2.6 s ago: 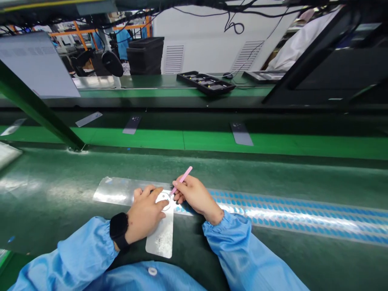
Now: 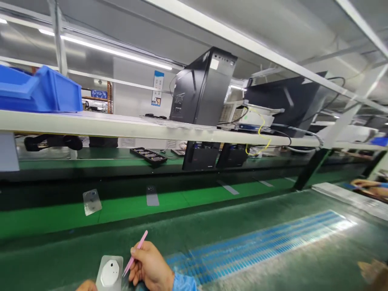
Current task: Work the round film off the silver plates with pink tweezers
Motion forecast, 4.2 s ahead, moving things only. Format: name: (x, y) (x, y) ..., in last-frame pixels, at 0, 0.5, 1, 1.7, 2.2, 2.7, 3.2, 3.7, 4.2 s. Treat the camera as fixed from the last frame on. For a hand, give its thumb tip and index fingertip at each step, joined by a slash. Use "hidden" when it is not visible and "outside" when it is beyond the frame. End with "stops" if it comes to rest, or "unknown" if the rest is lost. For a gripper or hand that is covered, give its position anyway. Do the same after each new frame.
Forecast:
pink tweezers: (136, 252) (144, 251) (143, 257) (137, 268) (127, 258) stops
silver plate: (93, 250) outside outside outside outside outside outside outside outside
right hand: (126, 244)/(129, 260) (131, 256)/(139, 260) (132, 266)/(138, 269) (127, 279)/(133, 284) (118, 264)/(123, 271) (118, 266)/(121, 272) stops

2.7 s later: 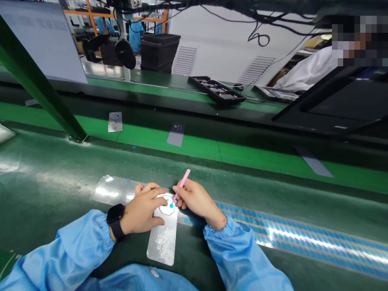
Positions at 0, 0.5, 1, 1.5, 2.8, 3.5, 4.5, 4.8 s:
pink tweezers: (181, 185) (180, 186) (180, 186) (180, 186) (184, 181) (193, 180) stops
silver plate: (163, 230) (163, 229) (163, 229) (162, 228) (161, 227) (162, 228) (146, 126) (146, 126)
silver plate: (176, 134) (176, 134) (176, 134) (176, 134) (176, 134) (176, 134) (130, 116) (137, 137)
left hand: (163, 223)/(166, 209) (162, 222)/(166, 209) (162, 222)/(167, 209) (162, 220)/(170, 210) (162, 218)/(171, 208) (164, 216)/(170, 201) (131, 123)/(128, 119) unknown
right hand: (172, 187)/(175, 193) (173, 188)/(175, 194) (172, 189)/(175, 194) (172, 189)/(174, 194) (174, 182)/(178, 188) (184, 177)/(187, 186) (190, 174)/(187, 181) (188, 174)/(186, 180)

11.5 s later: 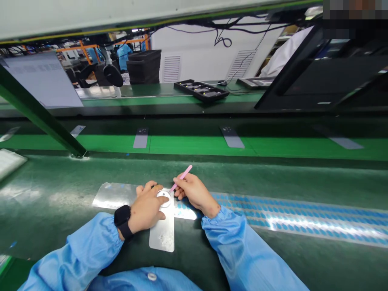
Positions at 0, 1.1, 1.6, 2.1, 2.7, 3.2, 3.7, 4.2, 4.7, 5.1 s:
pink tweezers: (181, 178) (185, 177) (197, 174) (189, 182) (188, 181) (176, 184) (179, 180) stops
silver plate: (162, 220) (148, 134) stops
silver plate: (141, 137) hidden (133, 137) (154, 212) (159, 223) stops
small round blue film: hidden hidden hidden hidden (178, 200) (166, 203) (168, 199) stops
right hand: (170, 178)/(176, 184) (176, 174)/(179, 180) (184, 175)/(188, 180) (178, 185)/(184, 187) (176, 182)/(183, 189) (168, 186)/(170, 191) (168, 180)/(174, 189) stops

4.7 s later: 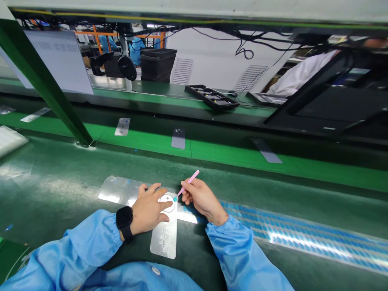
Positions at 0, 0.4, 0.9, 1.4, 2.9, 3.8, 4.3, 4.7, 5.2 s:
pink tweezers: (188, 184) (188, 185) (184, 185) (183, 186) (182, 186) (186, 183) (191, 184) (196, 180) (195, 179)
silver plate: (165, 226) (164, 224) (164, 226) (164, 225) (164, 225) (162, 224) (164, 225) (156, 139) (141, 135)
silver plate: (178, 138) (178, 138) (178, 138) (178, 138) (178, 138) (178, 138) (178, 138) (178, 138) (130, 119)
small round blue film: (175, 199) (175, 200) (170, 203) (170, 203) hidden hidden (170, 203) (160, 129) hidden
left hand: (168, 221)/(171, 206) (151, 180)/(148, 186) (167, 217)/(169, 197) (167, 218)/(169, 198) (167, 218)/(169, 208) (165, 215)/(169, 208) (165, 210)/(168, 198) (157, 131)/(163, 127) (127, 129)/(124, 125)
right hand: (178, 182)/(183, 190) (178, 182)/(183, 190) (173, 186)/(176, 193) (172, 187)/(176, 193) (173, 189)/(175, 193) (176, 184)/(178, 188) (181, 181)/(183, 187) (192, 175)/(190, 184) (191, 175)/(189, 184)

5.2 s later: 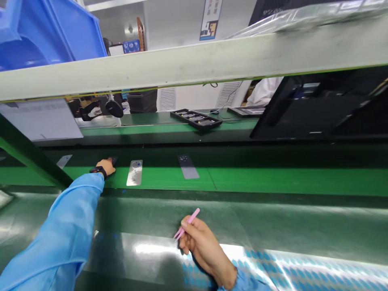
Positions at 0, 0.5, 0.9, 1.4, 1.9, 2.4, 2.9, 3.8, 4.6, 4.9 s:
pink tweezers: (187, 224) (196, 225) (194, 237) (191, 240) (181, 234) (181, 233) (180, 234) (180, 234) (179, 233) (184, 230)
silver plate: (112, 163) (132, 217) outside outside outside outside outside outside outside outside
small round blue film: hidden hidden hidden (184, 268) (169, 263) (170, 263) (170, 263) (170, 261) (170, 263) hidden
left hand: (115, 168)/(112, 164) (121, 203)/(126, 199) (145, 275)/(152, 266) (163, 289)/(164, 255) outside/(166, 258) outside/(167, 258) outside/(168, 258) outside/(168, 259) (165, 289)/(170, 268) (165, 286)/(169, 268)
right hand: (180, 221)/(183, 230) (186, 223)/(189, 228) (181, 241)/(187, 246) (182, 243)/(185, 250) (171, 238)/(175, 246) (170, 237)/(174, 245) (170, 237)/(174, 246) (170, 238)/(174, 245) (170, 239)/(173, 244) (172, 232)/(176, 239)

